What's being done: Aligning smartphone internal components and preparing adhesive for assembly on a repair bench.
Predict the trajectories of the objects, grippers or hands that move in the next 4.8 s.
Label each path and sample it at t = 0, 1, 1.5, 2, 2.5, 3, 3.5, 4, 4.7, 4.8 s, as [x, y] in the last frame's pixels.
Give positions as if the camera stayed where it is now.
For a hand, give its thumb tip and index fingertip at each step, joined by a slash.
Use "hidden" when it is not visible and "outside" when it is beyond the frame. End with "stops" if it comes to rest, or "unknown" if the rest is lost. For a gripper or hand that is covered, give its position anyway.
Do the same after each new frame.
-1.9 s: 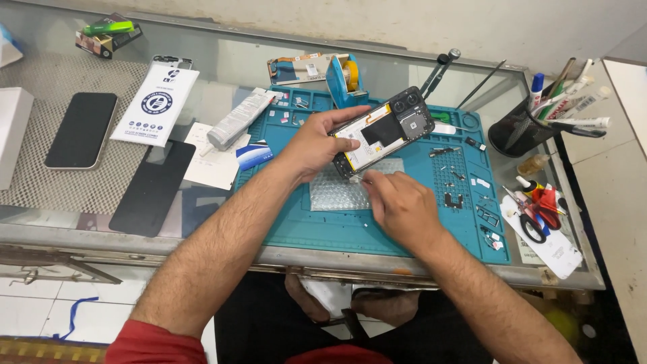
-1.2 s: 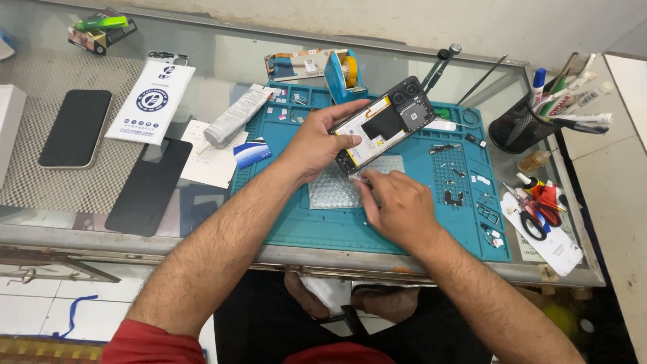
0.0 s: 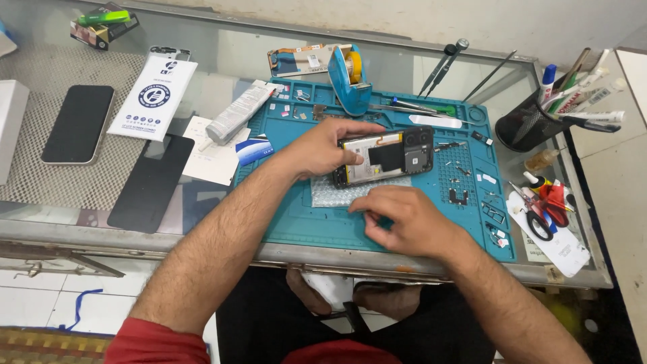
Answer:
right hand: [363, 214]/[348, 212] [399, 192]/[385, 189] [394, 192]/[379, 191] [399, 192]/[387, 191] [396, 191]/[380, 190] [384, 192]/[368, 190] [381, 191]/[366, 192] [389, 190]/[375, 192] [381, 191]/[366, 192] [367, 193]/[353, 193]

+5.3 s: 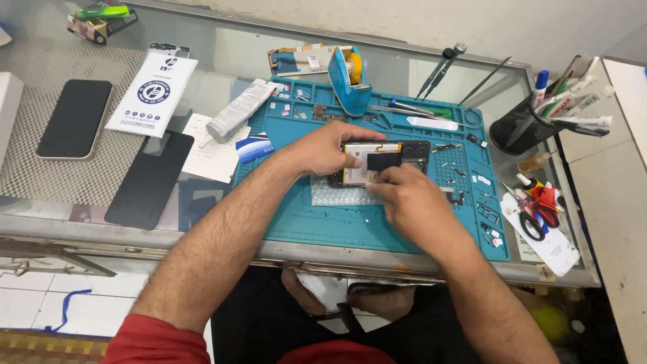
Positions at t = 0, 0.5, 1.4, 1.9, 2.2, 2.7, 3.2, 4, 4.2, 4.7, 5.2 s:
metal tweezers: [394, 186] [389, 187] [380, 191] [385, 190] [379, 190] [372, 202] [365, 203] [398, 198] [483, 170] [462, 172] [447, 185]
left hand: [360, 166]/[384, 138] [361, 166]/[386, 139] [359, 163]/[377, 132] [359, 159]/[377, 125] [361, 162]/[379, 130] [362, 160]/[380, 127] [365, 158]/[382, 126] [362, 160]/[383, 126] [364, 163]/[389, 125] [362, 164]/[389, 131] [364, 168]/[382, 145]
right hand: [384, 192]/[371, 194] [375, 192]/[361, 193] [376, 192]/[374, 180] [380, 185]/[376, 176] [383, 185]/[373, 180] [374, 190]/[368, 184] [360, 191]/[357, 186] [382, 190]/[381, 183] [463, 158]/[460, 142] [430, 194]/[443, 133] [417, 207]/[428, 152]

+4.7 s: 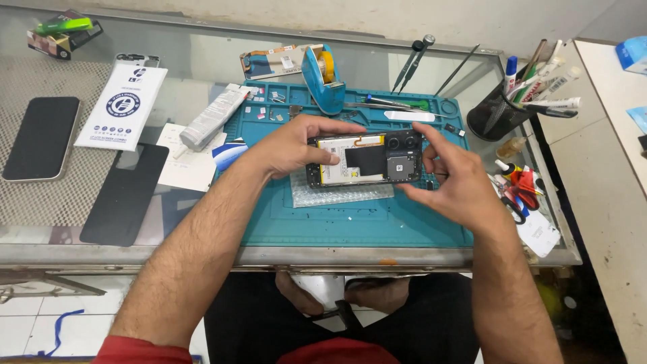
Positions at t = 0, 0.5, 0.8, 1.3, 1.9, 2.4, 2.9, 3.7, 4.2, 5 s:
opened smartphone with exposed battery: [364, 159] [357, 168] [344, 173] [348, 172] [339, 175] stops
metal tweezers: [437, 162] [424, 176] [393, 170] [472, 136] [483, 141] [388, 105] [380, 106] [369, 108] stops
white adhesive tube: [214, 117] [214, 117] [214, 117] [214, 117] [214, 117] [214, 117] [222, 112] [383, 239] [413, 296] [421, 308]
left hand: [339, 161]/[363, 126] [341, 166]/[358, 140] [340, 184]/[342, 153] [338, 206]/[330, 155] outside [529, 359]/[517, 333] [208, 140]/[202, 126] [350, 299]/[344, 282] [380, 336]/[372, 297] [402, 340]/[400, 300]
right hand: [409, 187]/[416, 124] [398, 200]/[404, 145] [375, 205]/[380, 154] [479, 151]/[481, 149] [479, 140]/[489, 139] [397, 117]/[407, 117] [321, 92]/[339, 51] [400, 241]/[392, 238] [431, 291]/[418, 282] [451, 306]/[472, 312]

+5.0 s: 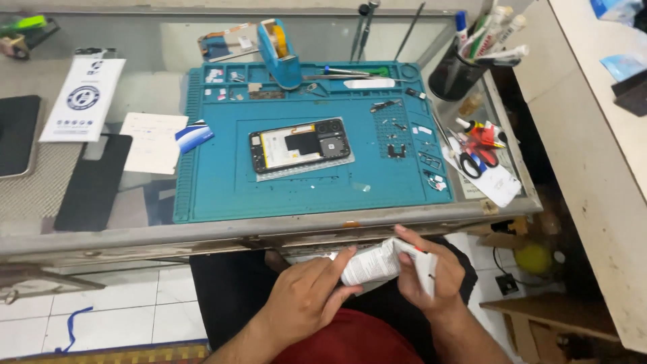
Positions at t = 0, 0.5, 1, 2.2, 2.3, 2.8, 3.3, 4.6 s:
white adhesive tube: [384, 263] [381, 261] [371, 266] [356, 253] [355, 255] [404, 127] [393, 127] [388, 131]
small white tube cap: hidden hidden hidden [300, 242] [295, 236] [216, 166] [212, 174] [212, 176]
left hand: [360, 288]/[353, 251] [335, 280]/[339, 248] [313, 276]/[341, 253] [298, 230]/[276, 260] [295, 219]/[268, 256] [207, 159]/[215, 193] [217, 165]/[222, 194] [217, 165]/[224, 195]
right hand: [402, 253]/[420, 256] [417, 269]/[393, 229] [403, 290]/[349, 227] [364, 290]/[340, 228] [351, 295]/[342, 229] [420, 122]/[396, 109] [388, 112]/[375, 111] [369, 123]/[372, 117]

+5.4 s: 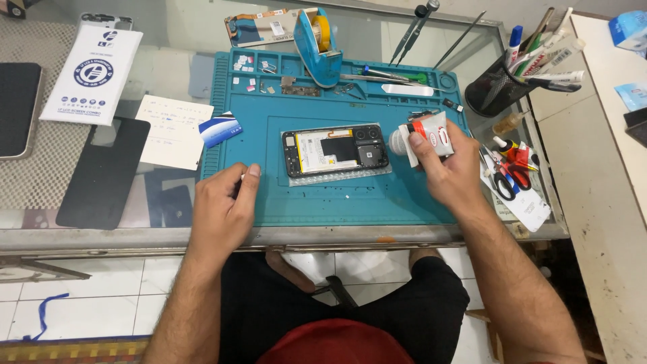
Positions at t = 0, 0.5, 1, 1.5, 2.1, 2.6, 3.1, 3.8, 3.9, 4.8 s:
white adhesive tube: [422, 140] [423, 142] [422, 140] [424, 146] [426, 148] [425, 151] [424, 150] [417, 151] [420, 151] [409, 150]
right hand: [414, 132]/[417, 137] [415, 137]/[420, 148] [411, 136]/[420, 151] [412, 139]/[424, 155] [415, 142]/[426, 160] [412, 144]/[427, 165] [412, 141]/[429, 163] [403, 145]/[420, 165] [407, 144]/[425, 165] [397, 145]/[412, 163]

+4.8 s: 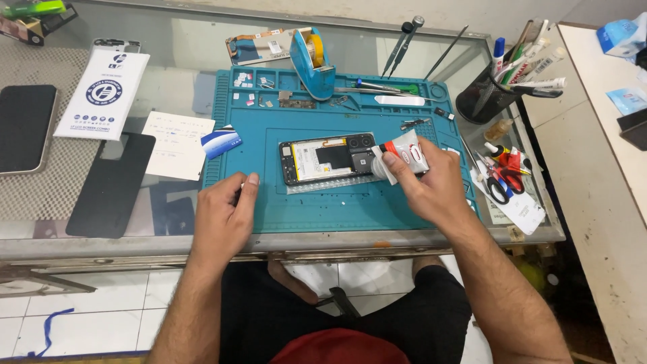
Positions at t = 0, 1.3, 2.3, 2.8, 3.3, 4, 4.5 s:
white adhesive tube: [399, 157] [396, 155] [398, 153] [384, 156] [375, 155] [372, 154] [363, 154]
left hand: [250, 176]/[253, 206] [249, 178]/[253, 205] [248, 177]/[254, 204] [250, 176]/[253, 204] [249, 177]/[254, 204] [249, 176]/[253, 205] [253, 177]/[233, 208]
right hand: [388, 152]/[403, 169] [386, 150]/[401, 167] [389, 148]/[404, 166] [373, 148]/[388, 167] [362, 150]/[379, 166] [361, 148]/[379, 166] [349, 153]/[365, 166]

